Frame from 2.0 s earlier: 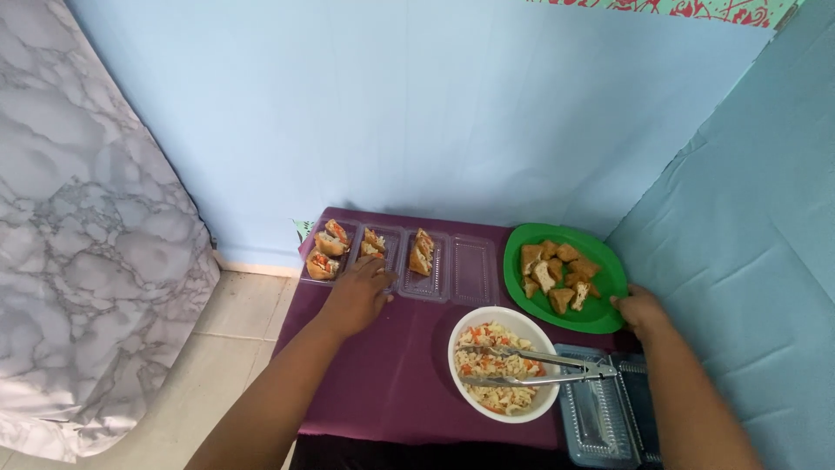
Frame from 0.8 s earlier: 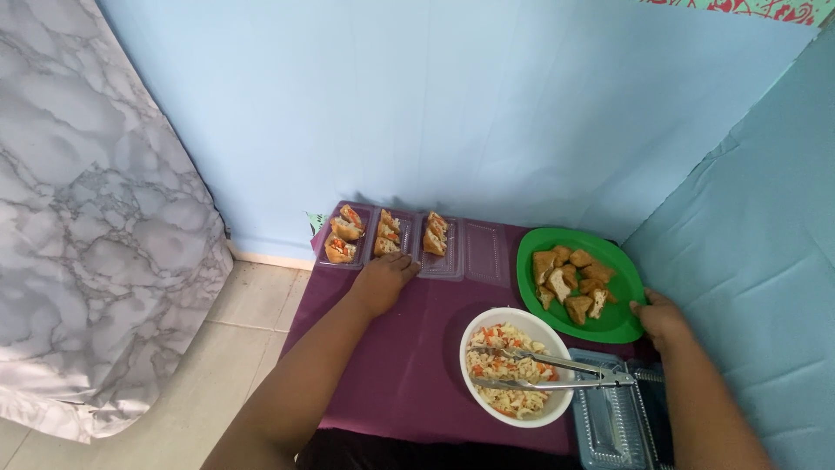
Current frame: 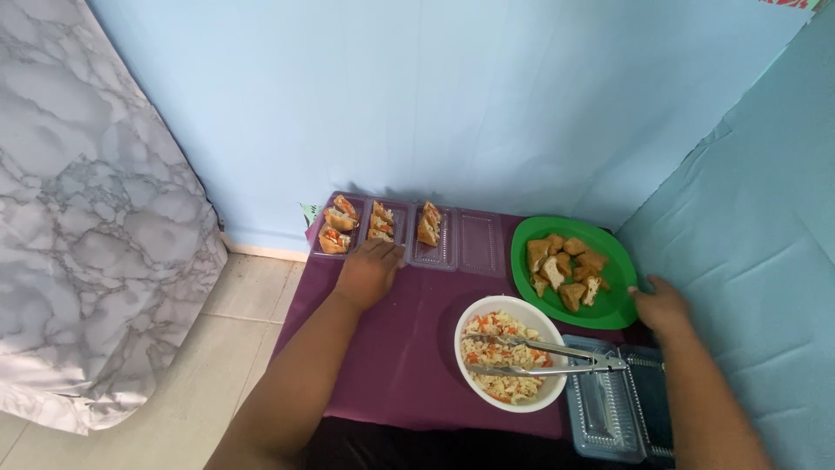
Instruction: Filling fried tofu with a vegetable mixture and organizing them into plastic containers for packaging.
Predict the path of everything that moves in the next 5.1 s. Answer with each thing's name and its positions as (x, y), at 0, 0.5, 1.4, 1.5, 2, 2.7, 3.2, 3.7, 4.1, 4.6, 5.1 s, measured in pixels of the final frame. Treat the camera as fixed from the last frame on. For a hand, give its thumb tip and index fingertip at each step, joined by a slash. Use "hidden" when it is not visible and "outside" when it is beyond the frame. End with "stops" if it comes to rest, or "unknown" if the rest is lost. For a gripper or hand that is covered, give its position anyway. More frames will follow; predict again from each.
stack of clear plastic clamshell containers: (624, 399) (624, 399) (624, 399) (624, 399) (624, 399) (660, 395) (692, 282) (620, 264) (452, 265) (381, 319) (415, 348)
white bowl of vegetable mixture: (510, 354) (510, 354) (510, 354) (510, 354) (510, 354) (522, 365) (519, 362) (519, 362) (519, 362) (519, 362) (537, 367)
left hand: (398, 260)/(398, 251) (325, 245)/(306, 226) (346, 234)/(329, 205) (366, 238)/(362, 213) (480, 287)/(481, 277) (544, 324)/(549, 313) (551, 298)/(549, 256) (536, 281)/(502, 219) (403, 265)/(395, 269) (336, 310)/(335, 302) (363, 338)/(365, 304)
right hand: (636, 286)/(655, 278) (629, 295)/(644, 286) (619, 294)/(624, 272) (624, 292)/(628, 281) (619, 363)/(610, 336) (645, 345)/(640, 327) (685, 238)/(682, 228) (619, 236)/(590, 224) (479, 254)/(500, 213) (508, 295)/(515, 271) (461, 381)/(464, 353)

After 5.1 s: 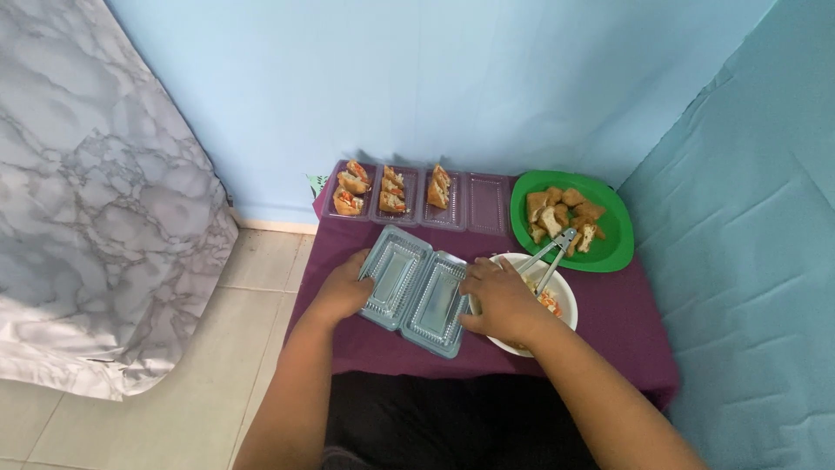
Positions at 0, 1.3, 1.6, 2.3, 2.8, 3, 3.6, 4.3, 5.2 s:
stack of clear plastic clamshell containers: (417, 290) (457, 286) (455, 287) stops
clear plastic clamshell container: hidden hidden hidden hidden (454, 274) (455, 265) (463, 243) (445, 199) (472, 192)
white bowl of vegetable mixture: (531, 304) (605, 315) stops
left hand: (370, 282)/(370, 254) (419, 256)/(421, 246) (413, 253)/(419, 247) (404, 234)/(416, 228) (412, 246)/(421, 225) (411, 243)/(423, 228) (429, 252)/(426, 239) (421, 241)/(397, 207) (402, 272)/(401, 254)
right hand: (461, 316)/(463, 294) (482, 263)/(494, 253) (493, 266)/(494, 256) (486, 267)/(486, 259) (441, 244)/(430, 228) (452, 239)/(449, 235) (494, 225)/(503, 239) (484, 226)/(507, 219) (509, 224)/(542, 211)

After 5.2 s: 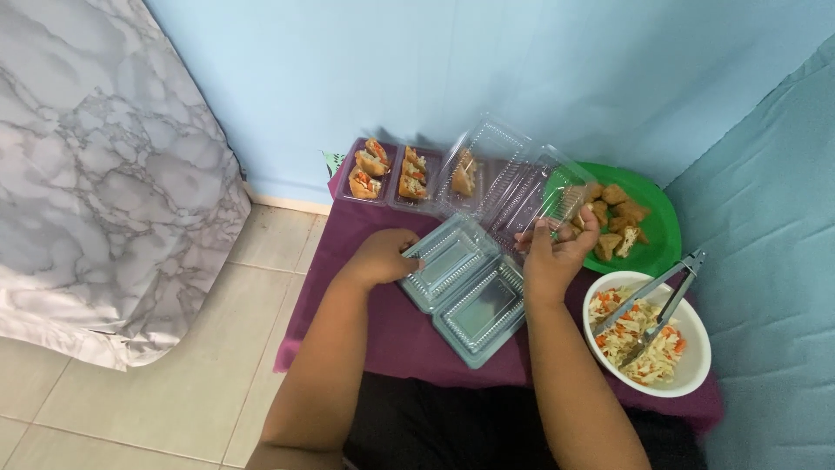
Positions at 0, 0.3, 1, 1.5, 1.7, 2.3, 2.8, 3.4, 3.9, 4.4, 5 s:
stack of clear plastic clamshell containers: (470, 289) (410, 301) (391, 243) (368, 218) (382, 216) (374, 216) (422, 231) (468, 225) (439, 218) (445, 214) (444, 193)
clear plastic clamshell container: (514, 183) (529, 190) (441, 263) (428, 265) (432, 268) (447, 271) (438, 271) stops
left hand: (420, 266)/(420, 246) (381, 256)/(391, 239) (362, 210)/(360, 188) (346, 192)/(344, 173) (345, 189)/(344, 171) (345, 191)/(344, 174) (376, 202)/(372, 182) (414, 210)/(435, 194) (389, 216)/(402, 197) (371, 203)/(430, 182) (463, 247)/(462, 243)
right hand: (546, 223)/(588, 212) (551, 223)/(597, 214) (485, 266)/(505, 230) (479, 257)/(488, 230) (481, 267)/(483, 238) (496, 256)/(503, 232) (515, 226)/(501, 220) (516, 223)/(525, 202) (503, 242)/(482, 224) (482, 242)/(479, 218) (449, 263)/(452, 244)

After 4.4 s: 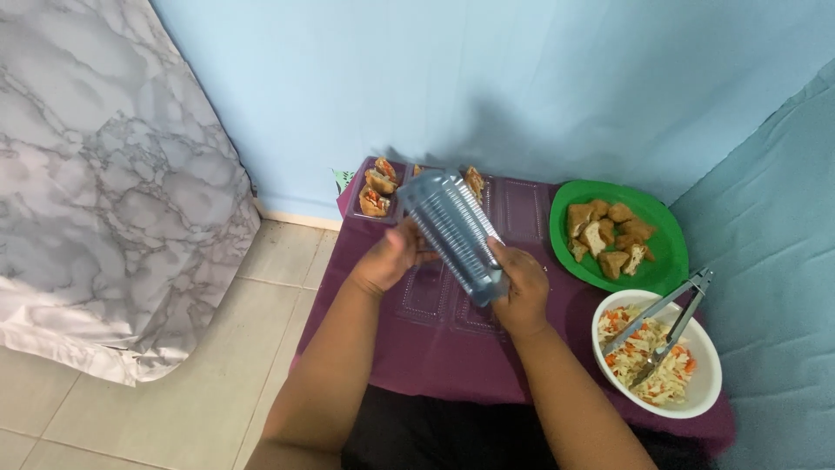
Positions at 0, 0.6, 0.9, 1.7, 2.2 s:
stack of clear plastic clamshell containers: (454, 236) (452, 215) (457, 218) (452, 214) (442, 200)
clear plastic clamshell container: hidden hidden hidden (459, 210) (495, 207)
left hand: (382, 226)/(439, 204) (472, 269)/(471, 265) (474, 275)/(477, 244) (463, 269)/(464, 243) (438, 257)/(443, 229)
right hand: (491, 264)/(487, 240) (458, 285)/(461, 266) (469, 277)/(465, 271) (480, 272)/(482, 268) (490, 267)/(486, 254)

